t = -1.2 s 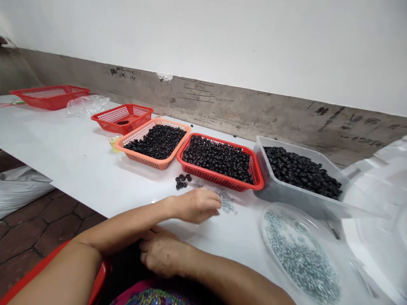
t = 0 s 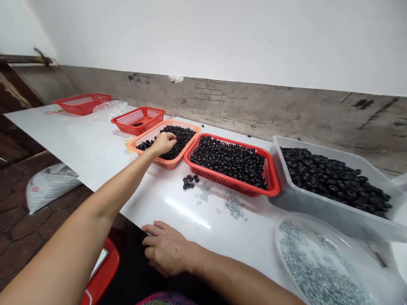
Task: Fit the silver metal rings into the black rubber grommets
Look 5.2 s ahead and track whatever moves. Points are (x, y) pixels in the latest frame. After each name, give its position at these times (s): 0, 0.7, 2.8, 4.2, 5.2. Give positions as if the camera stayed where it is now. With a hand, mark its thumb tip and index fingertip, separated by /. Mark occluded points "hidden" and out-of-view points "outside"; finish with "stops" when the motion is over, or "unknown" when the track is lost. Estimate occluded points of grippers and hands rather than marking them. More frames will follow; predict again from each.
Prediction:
handful of black rubber grommets: hidden (178, 157) (188, 178) (193, 180) (193, 180)
left hand: (174, 142)/(177, 142) (178, 159)/(182, 161) (183, 181)/(189, 180) (194, 176)/(194, 177) (194, 175)/(194, 179)
right hand: (149, 265)/(151, 257) (146, 243)/(139, 231) (233, 196)/(224, 184) (229, 203)/(225, 200) (238, 198)/(232, 197)

